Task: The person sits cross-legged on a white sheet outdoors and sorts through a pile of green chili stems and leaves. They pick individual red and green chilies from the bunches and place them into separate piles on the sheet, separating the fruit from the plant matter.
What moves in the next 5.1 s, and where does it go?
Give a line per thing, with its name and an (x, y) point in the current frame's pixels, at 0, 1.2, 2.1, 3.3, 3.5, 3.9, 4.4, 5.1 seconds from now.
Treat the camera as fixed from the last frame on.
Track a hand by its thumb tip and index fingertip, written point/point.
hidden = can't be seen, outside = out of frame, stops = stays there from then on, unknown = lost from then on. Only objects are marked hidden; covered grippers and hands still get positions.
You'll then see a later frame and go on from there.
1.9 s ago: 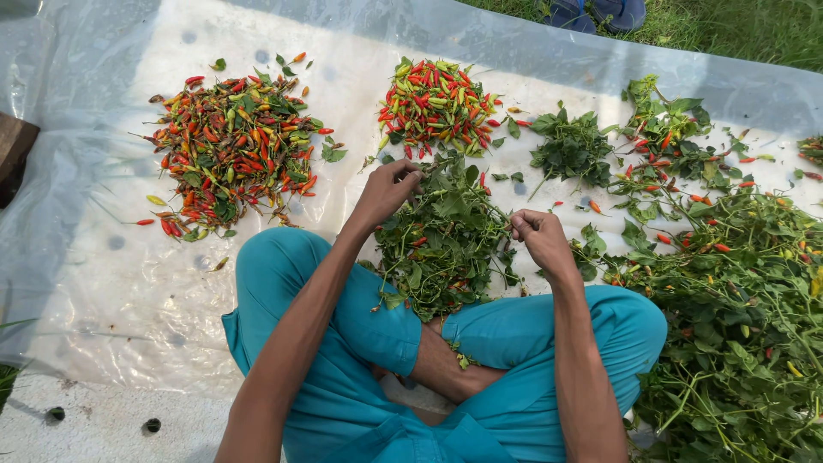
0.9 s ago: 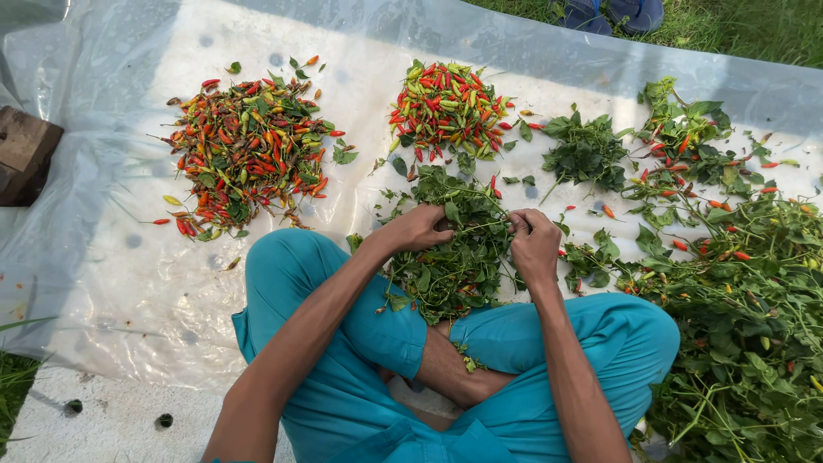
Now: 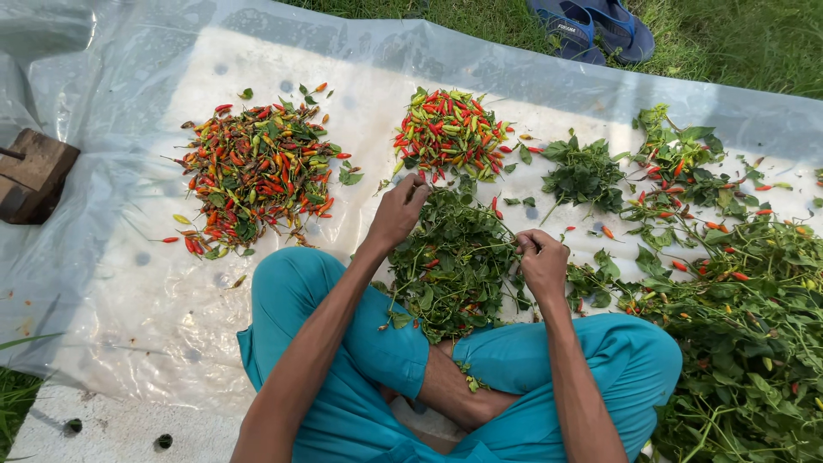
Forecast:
leafy chili stem: (484, 219) (567, 160) hidden hidden hidden hidden hidden hidden
thin green chili stem: hidden hidden (439, 239) (483, 223) (484, 220) (484, 222) (484, 220) (484, 232)
left hand: (426, 189)/(432, 193) (419, 204)/(438, 200) (390, 190)/(404, 183) (436, 192)/(440, 209) (445, 207)/(446, 221) (439, 213)/(444, 221) (412, 198)/(432, 197) (453, 233)/(443, 254)
right hand: (521, 234)/(512, 243) (578, 212)/(566, 213) (424, 258)/(425, 255) (519, 231)/(521, 232) (520, 229)/(522, 231) (520, 230)/(522, 232) (520, 231)/(522, 232) (514, 235)/(517, 237)

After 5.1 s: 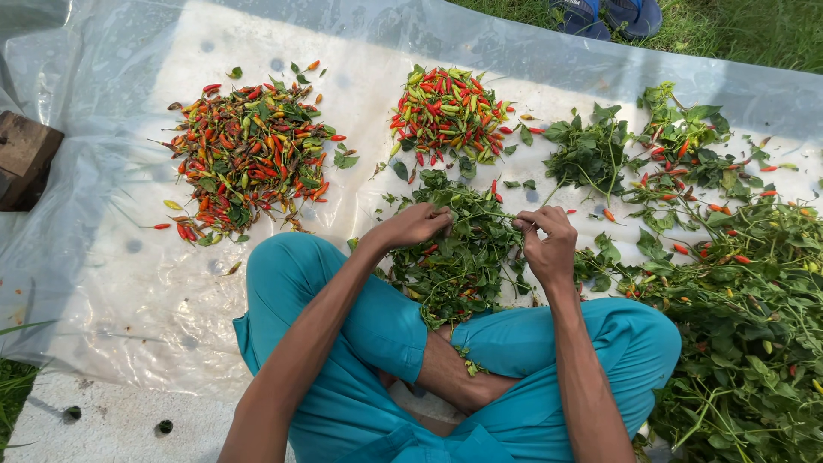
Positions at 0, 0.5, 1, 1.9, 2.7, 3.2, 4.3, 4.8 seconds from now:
thin green chili stem: (484, 216) (481, 222) (514, 180) (518, 191) (565, 154) hidden hidden hidden
left hand: (452, 218)/(441, 239) (447, 234)/(447, 240) (438, 203)/(454, 209) (396, 180)/(416, 181) (420, 183)/(422, 180) (418, 189)/(419, 188) (419, 183)/(421, 185) (461, 213)/(468, 217)
right hand: (514, 219)/(517, 221) (509, 225)/(511, 227) (525, 215)/(523, 222) (524, 212)/(524, 214) (575, 192)/(577, 191) (478, 246)/(487, 230) (467, 193)/(467, 193) (491, 210)/(488, 206)

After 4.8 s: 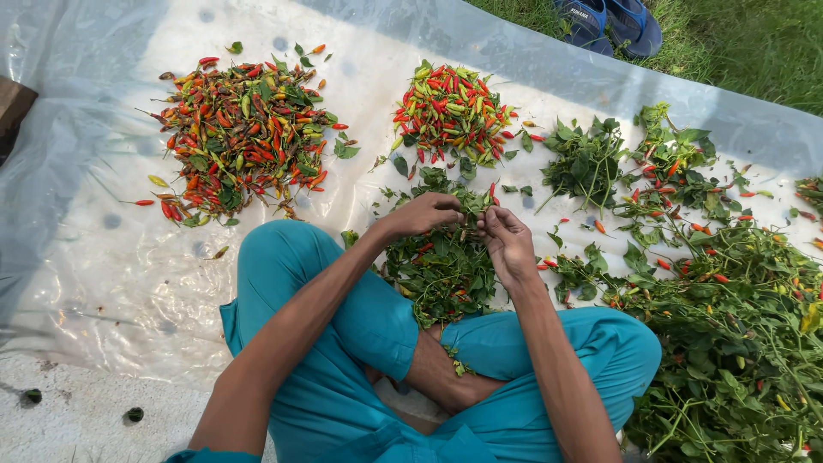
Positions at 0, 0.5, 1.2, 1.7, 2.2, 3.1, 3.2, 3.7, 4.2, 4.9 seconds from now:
small leafy chili sprig: (472, 210) (470, 210) (590, 178) hidden hidden hidden hidden hidden hidden hidden
green leafy sprig: hidden hidden hidden (493, 251) (476, 234) (477, 222) (476, 223) (478, 226) (589, 172) hidden
left hand: (463, 214)/(468, 218) (457, 217)/(466, 220) (259, 99)/(275, 82) (439, 184)/(443, 181) (451, 197)/(456, 195) (466, 218)/(467, 221) (460, 218)/(468, 225) (454, 232)/(465, 232) (442, 211)/(445, 214) (414, 174)/(409, 177)
right hand: (491, 213)/(488, 209) (469, 225)/(468, 223) (584, 202)/(591, 190) (504, 256)/(500, 259) (490, 247)/(489, 244) (490, 239)/(486, 236) (487, 241)/(483, 237) (486, 243)/(482, 242) (566, 203)/(585, 189) (467, 263)/(464, 256)

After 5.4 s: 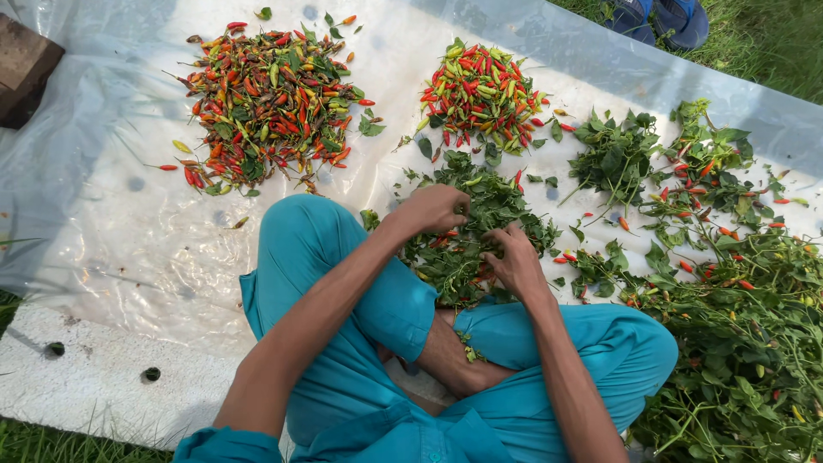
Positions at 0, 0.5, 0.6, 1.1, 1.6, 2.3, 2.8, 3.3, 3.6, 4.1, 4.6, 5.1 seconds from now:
small withered chili: hidden hidden hidden hidden hidden hidden hidden hidden hidden (442, 223) (428, 207) (415, 193)
left hand: (467, 218)/(464, 218) (450, 230)/(437, 227) (446, 231)/(431, 227) (460, 213)/(438, 225) (453, 240)/(434, 240) (451, 212)/(439, 213) (448, 191)/(437, 200) (432, 185)/(439, 195) (435, 218)/(429, 216) (448, 224)/(441, 223) (393, 202)/(392, 205) (418, 203)/(402, 204)
right hand: (484, 256)/(484, 241) (495, 241)/(496, 229) (499, 239)/(500, 229) (500, 234)/(502, 226) stops

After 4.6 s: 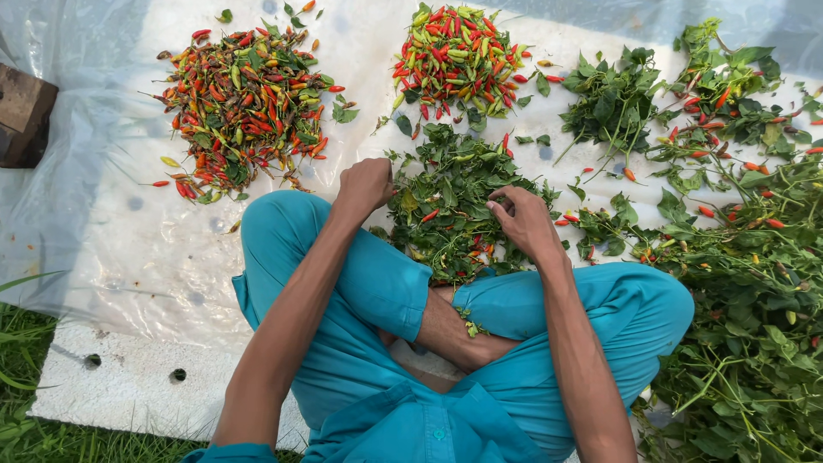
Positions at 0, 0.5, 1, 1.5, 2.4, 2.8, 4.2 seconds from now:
small withered chili: (417, 188) (403, 176) (406, 164) (262, 78) hidden hidden hidden
left hand: (385, 187)/(384, 191) (407, 185)/(392, 188) (407, 158)/(403, 165) (244, 62)/(267, 70) (433, 162)/(437, 159) (430, 157)/(434, 157) (436, 164)/(439, 162)
right hand: (492, 205)/(489, 198) (494, 204)/(491, 198) (497, 200)/(494, 195) (485, 209)/(485, 202) (468, 254)/(465, 210) (500, 209)/(504, 182) (484, 216)/(488, 211)

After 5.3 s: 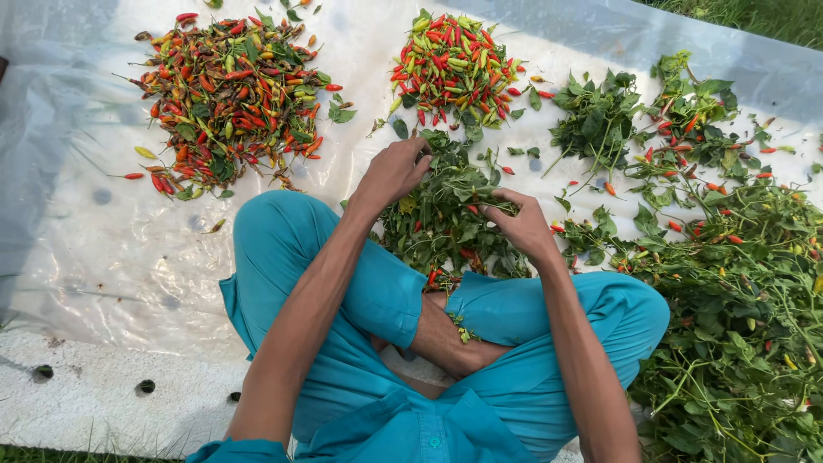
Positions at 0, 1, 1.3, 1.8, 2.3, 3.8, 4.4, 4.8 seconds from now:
chili sprig with dark leaves: (465, 193) (472, 191) (508, 195) (491, 188) (476, 188) (472, 189) (470, 200) (492, 188)
left hand: (430, 160)/(430, 162) (431, 162)/(431, 160) (435, 162)/(437, 162) (476, 177)/(473, 184) (465, 191)/(472, 193) (458, 174)/(460, 186) (261, 64)/(286, 53) (364, 102)/(360, 101)
right hand: (487, 208)/(489, 198) (479, 191)/(476, 182) (514, 186)/(509, 180) (497, 184)/(491, 181) (484, 188)/(484, 186) (478, 196)/(478, 195) (478, 196)/(478, 198) (507, 183)/(506, 183)

